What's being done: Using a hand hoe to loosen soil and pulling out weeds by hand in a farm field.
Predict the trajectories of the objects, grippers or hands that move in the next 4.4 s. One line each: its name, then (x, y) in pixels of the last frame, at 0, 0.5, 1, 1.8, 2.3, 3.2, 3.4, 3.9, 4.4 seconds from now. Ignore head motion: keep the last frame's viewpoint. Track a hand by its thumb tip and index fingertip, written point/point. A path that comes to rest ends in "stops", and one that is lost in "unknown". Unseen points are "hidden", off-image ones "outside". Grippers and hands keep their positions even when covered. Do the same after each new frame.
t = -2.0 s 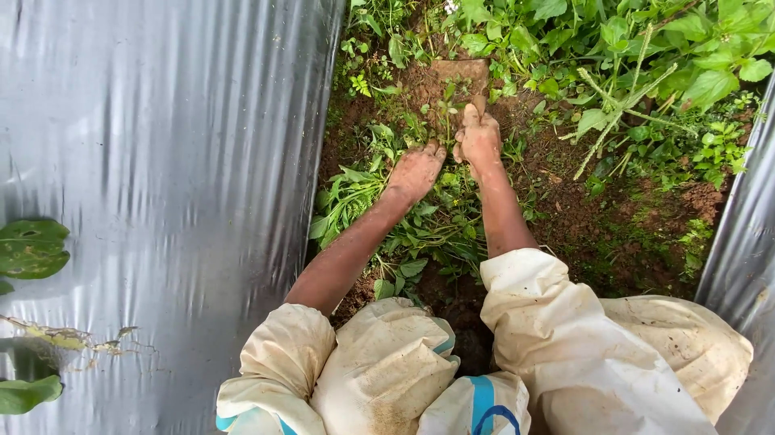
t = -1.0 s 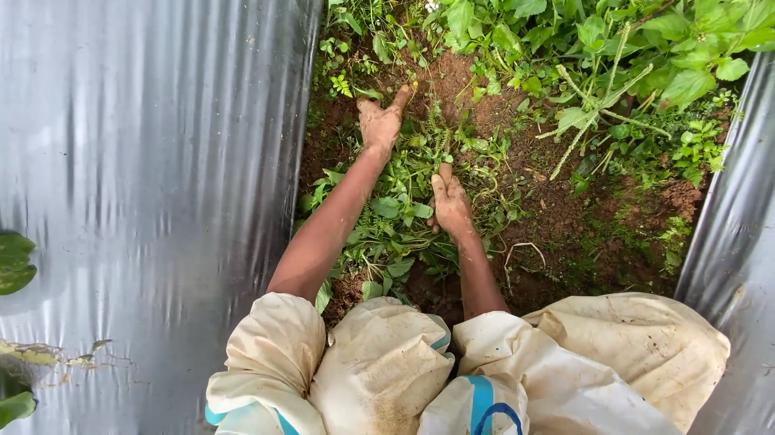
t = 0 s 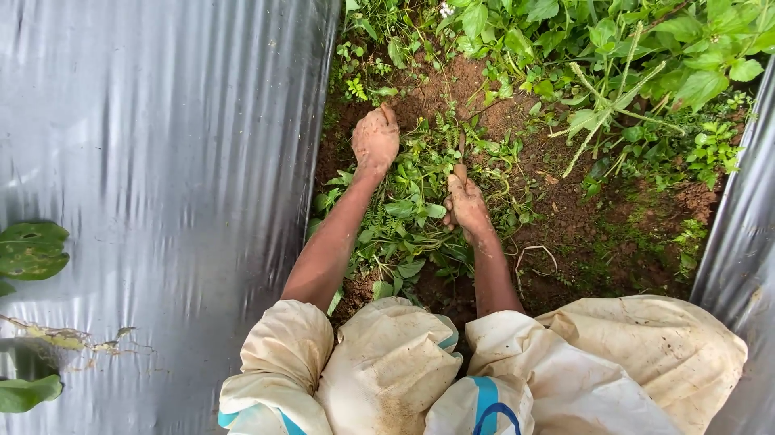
hand hoe with wooden handle: (461, 155) (448, 89) (458, 81) (486, 146) stops
left hand: (386, 106)/(394, 128) (385, 111)/(395, 127) (437, 166)/(427, 184) (380, 92)/(388, 109) (375, 89)/(377, 82) (339, 83)/(367, 79) (346, 89)/(354, 97) (341, 55)/(372, 50) (398, 65)/(406, 73)
right hand: (454, 175)/(450, 188) (437, 127)/(441, 119) (449, 103)/(440, 120) (473, 168)/(471, 183) stops

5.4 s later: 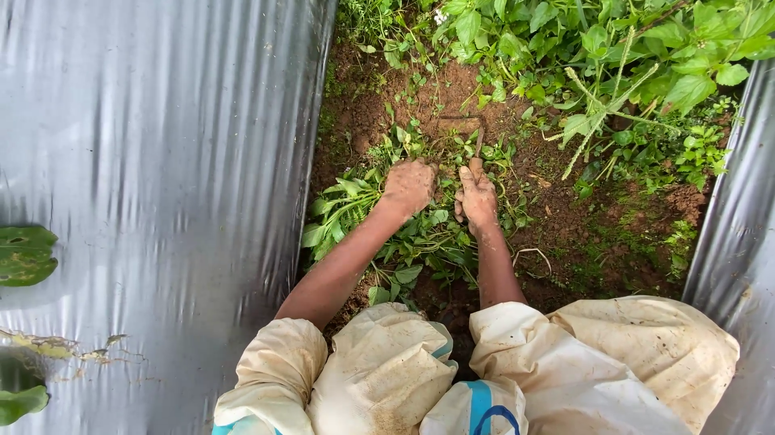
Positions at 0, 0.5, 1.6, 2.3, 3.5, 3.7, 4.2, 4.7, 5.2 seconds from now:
hand hoe with wooden handle: (477, 150) (444, 126) (465, 187) (557, 158) (469, 174) (442, 165) (549, 138) (497, 146) (477, 174)
bunch of pulled leafy weeds: (406, 211) (392, 217) (417, 226) (418, 206) (416, 189) (408, 183) (412, 171) (416, 174) (405, 181)
left hand: (430, 178)/(423, 183) (435, 244)/(429, 196) (411, 223)/(417, 196) (423, 194)/(423, 182) (427, 205)/(437, 194) (430, 206)/(443, 193) (433, 226)/(445, 171) (412, 207)/(441, 179) (410, 206)/(443, 185)
right hand: (463, 169)/(461, 184) (433, 144)/(440, 157) (467, 193)/(480, 208) (540, 179)/(535, 188) (471, 205)/(480, 203) (451, 198)/(459, 195) (534, 157)/(519, 166) (502, 171)/(485, 183) (474, 183)/(475, 201)

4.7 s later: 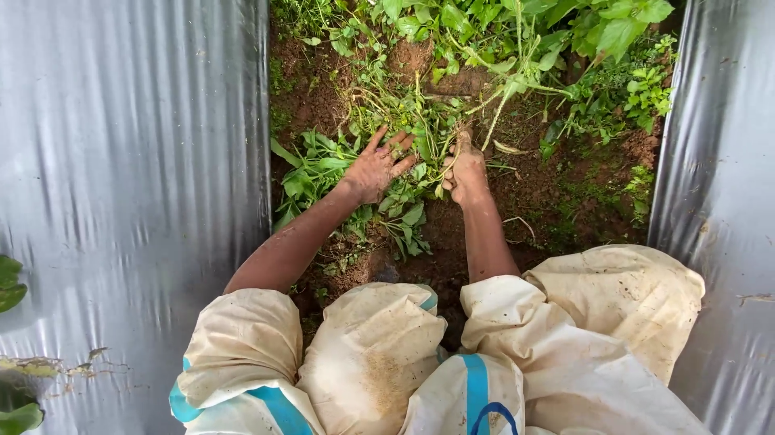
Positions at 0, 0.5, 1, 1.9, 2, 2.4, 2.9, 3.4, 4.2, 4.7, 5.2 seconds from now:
hand hoe with wooden handle: (464, 118) (451, 149) (439, 192) outside outside outside outside outside outside outside outside
bunch of pulled leafy weeds: (385, 157) (378, 166) (383, 188) outside outside outside outside outside outside outside outside
left hand: (387, 190)/(412, 159) (386, 190)/(414, 165) (383, 206)/(414, 204) outside outside outside outside outside outside outside outside
right hand: (471, 143)/(458, 157) (449, 159)/(454, 177) (435, 188)/(436, 218) outside outside outside unknown

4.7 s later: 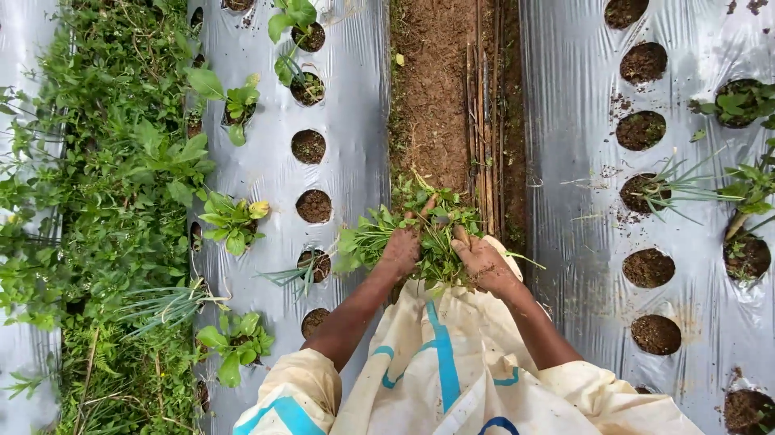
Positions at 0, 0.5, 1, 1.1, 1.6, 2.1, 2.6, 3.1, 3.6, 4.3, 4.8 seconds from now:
hand hoe with wooden handle: (460, 231) (469, 84) outside outside outside outside outside outside outside outside outside
bunch of pulled leafy weeds: (414, 230) (418, 99) outside outside outside outside outside outside outside outside outside
left hand: (410, 244)/(444, 223) (422, 113)/(446, 87) outside outside outside outside outside outside outside outside outside
right hand: (446, 227)/(452, 240) (462, 92)/(465, 112) outside outside outside outside outside outside outside outside outside

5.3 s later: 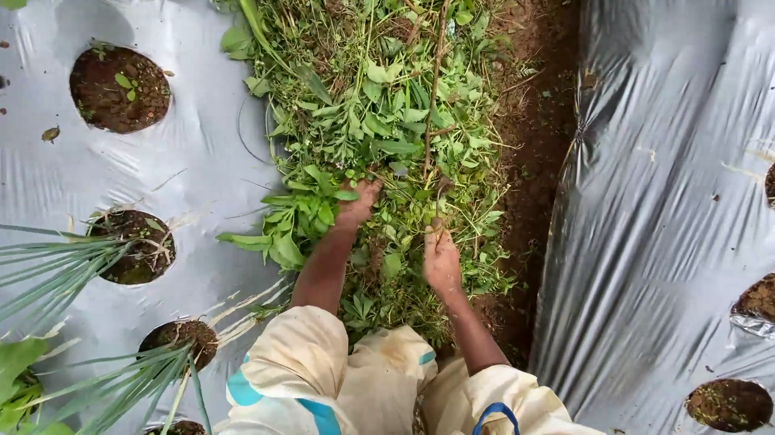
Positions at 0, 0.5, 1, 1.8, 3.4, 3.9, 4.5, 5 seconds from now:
hand hoe with wooden handle: (437, 215) (553, 318) outside outside outside outside outside outside
bunch of pulled leafy weeds: (357, 215) (356, 237) (356, 237) (356, 237) hidden hidden hidden hidden
left hand: (373, 216)/(377, 188) (372, 301)/(363, 264) outside outside outside outside outside outside
right hand: (428, 229)/(431, 231) (519, 345)/(509, 366) outside outside outside outside outside outside

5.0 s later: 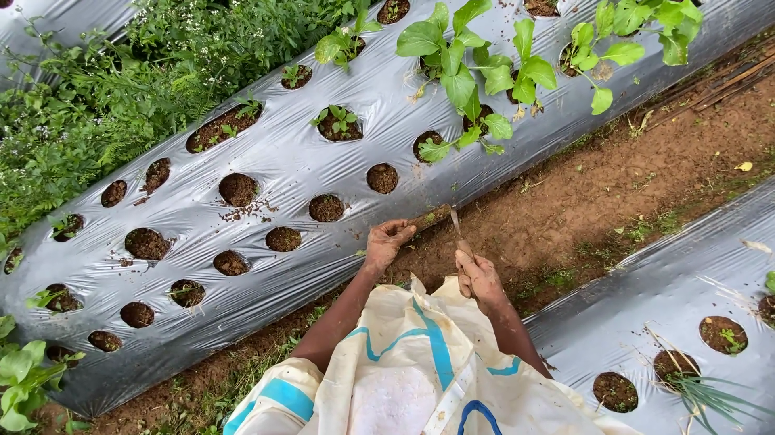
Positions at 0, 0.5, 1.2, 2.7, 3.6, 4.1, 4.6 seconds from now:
hand hoe with wooden handle: (459, 233) (472, 227) (423, 254) (592, 201) (659, 137) (744, 113) outside
left hand: (413, 226)/(409, 223) (407, 231)/(404, 228) (391, 226)/(403, 233) (474, 194)/(472, 193) (651, 112)/(640, 111) (738, 82)/(725, 84) outside
right hand: (457, 250)/(457, 266) (463, 246)/(464, 261) (431, 277)/(446, 273) (582, 219)/(583, 229) (655, 156)/(650, 174) (733, 130)/(724, 150) outside

